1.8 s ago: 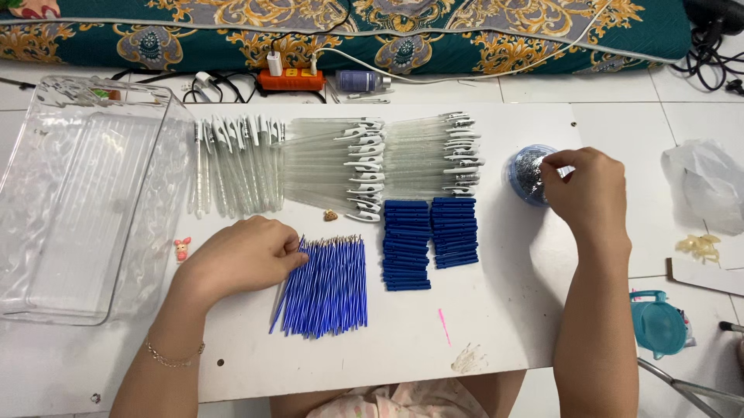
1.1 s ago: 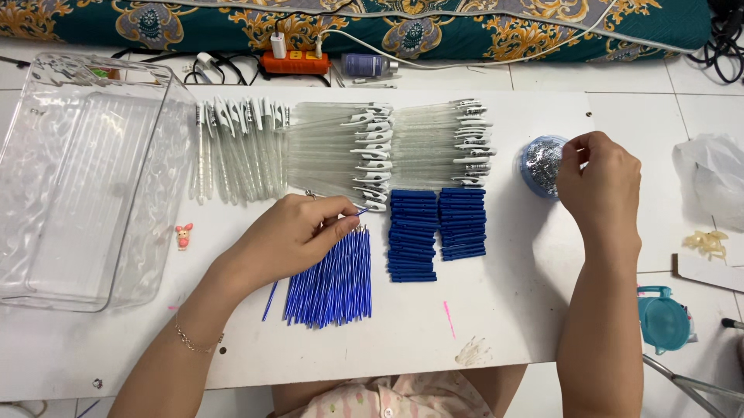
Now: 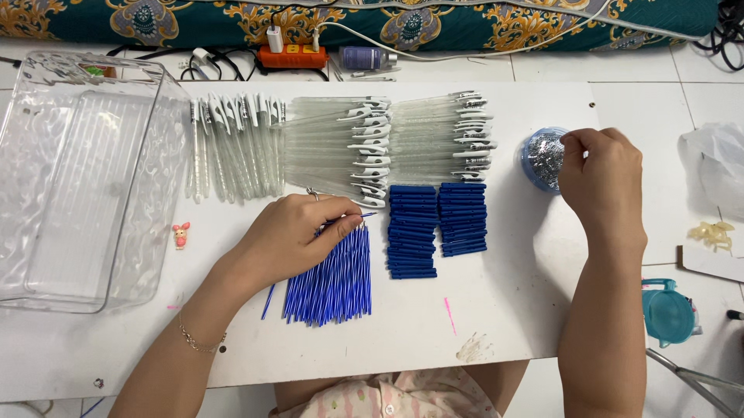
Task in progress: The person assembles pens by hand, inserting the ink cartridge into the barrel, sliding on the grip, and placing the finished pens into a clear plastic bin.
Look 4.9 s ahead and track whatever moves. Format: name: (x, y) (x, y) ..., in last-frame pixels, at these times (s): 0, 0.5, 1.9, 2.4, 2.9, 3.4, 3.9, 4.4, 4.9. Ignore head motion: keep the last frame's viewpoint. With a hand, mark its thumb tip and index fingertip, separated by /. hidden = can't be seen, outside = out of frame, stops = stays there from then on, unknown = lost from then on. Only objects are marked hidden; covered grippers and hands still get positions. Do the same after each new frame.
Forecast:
blue ink cartridge: (343, 218) (343, 219) (355, 230) (365, 244) (454, 169) (474, 161) (469, 177) (355, 192) (346, 183)
clear pen barrel with white clip: hidden hidden hidden hidden (343, 189) (344, 186) (364, 202) (359, 190) (353, 182)
small metal spring: hidden hidden (396, 222) (382, 239) (431, 195) (430, 187) (424, 194) hidden hidden
left hand: (356, 220)/(355, 224) (355, 221)/(351, 228) (369, 224)/(375, 231) (386, 241)/(392, 223) (325, 185)/(330, 177) (336, 182)/(334, 178) (362, 201)/(361, 195) (355, 194)/(358, 189) (346, 184)/(348, 180)
right hand: (574, 143)/(564, 139) (573, 147)/(559, 151) (408, 216)/(404, 218) (391, 235)/(384, 242) (437, 190)/(441, 191) (444, 178)/(444, 177) (431, 192)/(432, 188) (433, 234)/(429, 219) (442, 219)/(441, 212)

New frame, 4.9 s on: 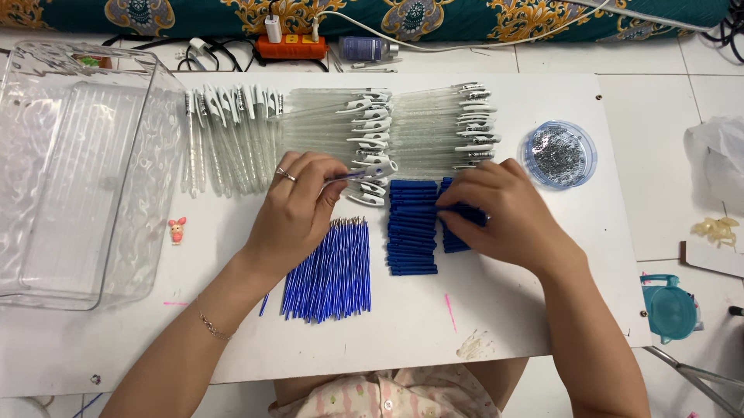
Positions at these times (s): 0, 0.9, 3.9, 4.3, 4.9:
blue ink cartridge: (344, 178) (359, 181) hidden hidden hidden
clear pen barrel with white clip: (352, 176) (357, 182) (146, 184) stops
dark blue pen plunger: (456, 208) (436, 181) (135, 136) stops
blue ink cartridge: (265, 302) (265, 302) (281, 213) (283, 221) (311, 184)
left hand: (344, 179)/(347, 175) (339, 177)/(350, 180) (268, 235)/(261, 238) (275, 229)/(260, 246) (305, 192)/(303, 187)
right hand: (443, 214)/(442, 208) (463, 174)/(458, 179) unknown

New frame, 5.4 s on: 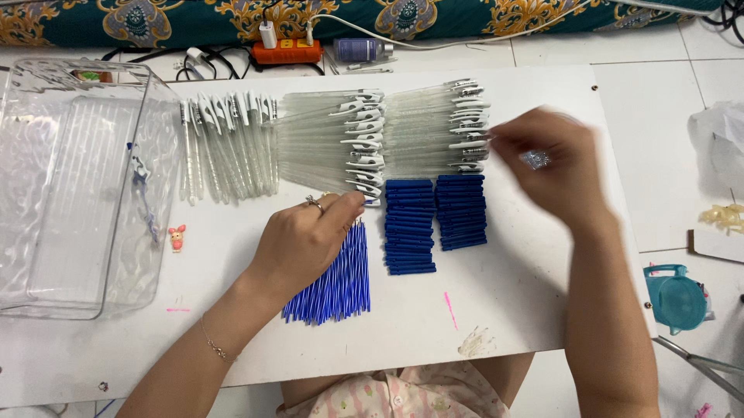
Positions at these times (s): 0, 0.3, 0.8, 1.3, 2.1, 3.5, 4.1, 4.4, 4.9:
blue ink cartridge: (358, 208) (351, 225) (351, 229) (353, 227) (357, 230) (477, 149) (497, 150) (495, 163) (461, 186)
clear pen barrel with white clip: hidden hidden hidden hidden hidden (184, 124) (291, 185) (357, 202) (355, 204)
small metal spring: (486, 137) (385, 210) (376, 220) (385, 220) (384, 224) (429, 178) (433, 179) (427, 188) hidden
left hand: (347, 209)/(355, 205) (373, 223)/(370, 211) (368, 226)/(373, 216) (370, 221)/(375, 223) (365, 222)/(370, 219) (228, 151)/(204, 149) (316, 170)/(295, 184) (355, 205)/(335, 230) (357, 205)/(333, 229)
right hand: (498, 143)/(492, 137) (401, 209)/(385, 199) (386, 222)/(380, 209) (403, 209)/(393, 215) (404, 218)/(388, 226) (437, 174)/(438, 170) (445, 174)/(445, 168) (441, 183)/(443, 177) (408, 214)/(416, 182)

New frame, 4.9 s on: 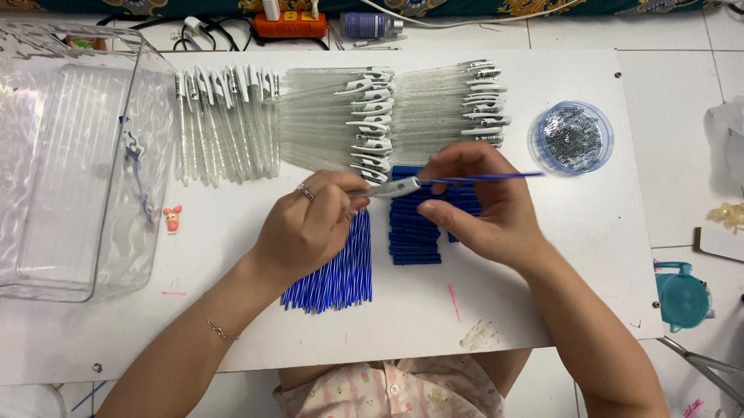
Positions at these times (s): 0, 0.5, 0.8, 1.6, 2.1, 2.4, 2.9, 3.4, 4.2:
blue ink cartridge: (479, 178) (345, 184) (349, 183) (350, 177) (356, 182) (367, 195) hidden hidden hidden
clear pen barrel with white clip: (364, 193) (348, 183) (352, 182) (350, 177) (353, 182) (366, 196) (358, 201) (248, 210) (71, 224)
dark blue pen plunger: (416, 261) (416, 262) (418, 277) (437, 174) (429, 183) (424, 195) (423, 204) (265, 200) (34, 194)
left hand: (366, 193)/(340, 218) (353, 184)/(329, 206) (355, 186)/(332, 207) (345, 174)/(327, 203) (348, 176)/(330, 202) (355, 200)/(336, 220) (354, 200)/(334, 225) (53, 185)/outside (133, 198)/(76, 145)
right hand: (420, 205)/(430, 171) (431, 274)/(431, 265) (433, 277)/(430, 269) (467, 171)/(460, 175) (455, 172)/(451, 180) (429, 188)/(427, 191) (430, 203)/(419, 197) (411, 200)/(412, 184) (556, 136)/(558, 119)

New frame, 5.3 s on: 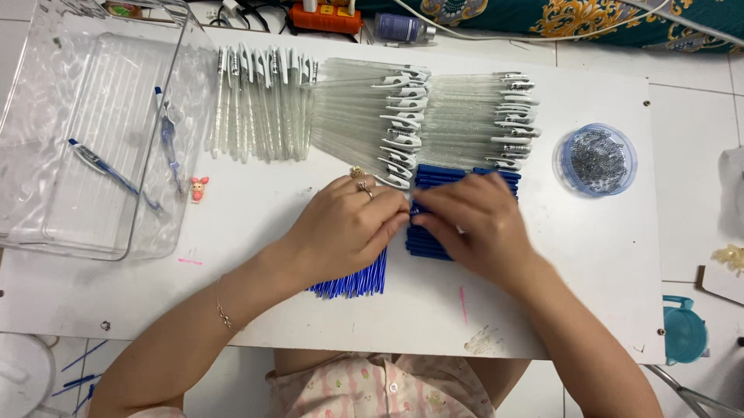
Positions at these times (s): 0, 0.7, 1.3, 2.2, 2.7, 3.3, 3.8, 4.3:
blue ink cartridge: hidden (351, 233) (379, 235) (394, 239) (379, 241) (392, 236) (400, 227) (491, 180)
clear pen barrel with white clip: hidden hidden hidden hidden hidden hidden (272, 100) (298, 92)
small metal spring: (414, 210) (430, 188) (417, 212) (406, 231) hidden hidden hidden hidden
left hand: (400, 212)/(399, 212) (352, 230)/(327, 251) (382, 230)/(378, 237) (392, 239)/(386, 248) (344, 164)/(342, 173) (291, 120)/(270, 123) (286, 127)/(265, 124) (309, 133)/(297, 129)
right hand: (421, 209)/(418, 191) (443, 190)/(442, 185) (432, 198)/(421, 203) (414, 224)/(406, 225) (414, 219)/(405, 224) (412, 219)/(407, 223) (413, 220)/(409, 222) (444, 205)/(440, 194)

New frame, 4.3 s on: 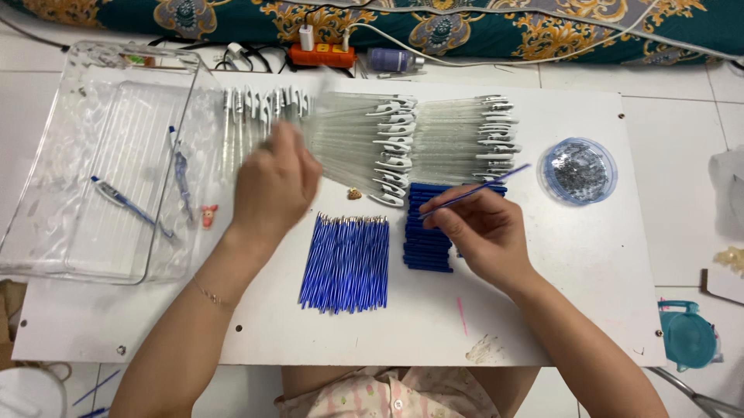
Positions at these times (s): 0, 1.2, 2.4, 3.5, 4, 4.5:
blue ink cartridge: (475, 190) (499, 190) (375, 192) (388, 192) stops
clear pen barrel with white clip: (299, 122) (398, 225) (377, 190) (385, 192) stops
dark blue pen plunger: hidden (432, 267) (433, 275) (452, 199) (443, 210) (437, 206)
left hand: (310, 157)/(299, 154) (382, 235)/(394, 226) (373, 202)/(383, 197) (374, 182)/(387, 186) (378, 194)/(383, 199) (376, 189)/(383, 191)
right hand: (435, 215)/(431, 206) (443, 211)/(440, 198) (437, 276)/(435, 273) (475, 192)/(463, 196) (458, 210)/(449, 208) (455, 207)/(446, 206)

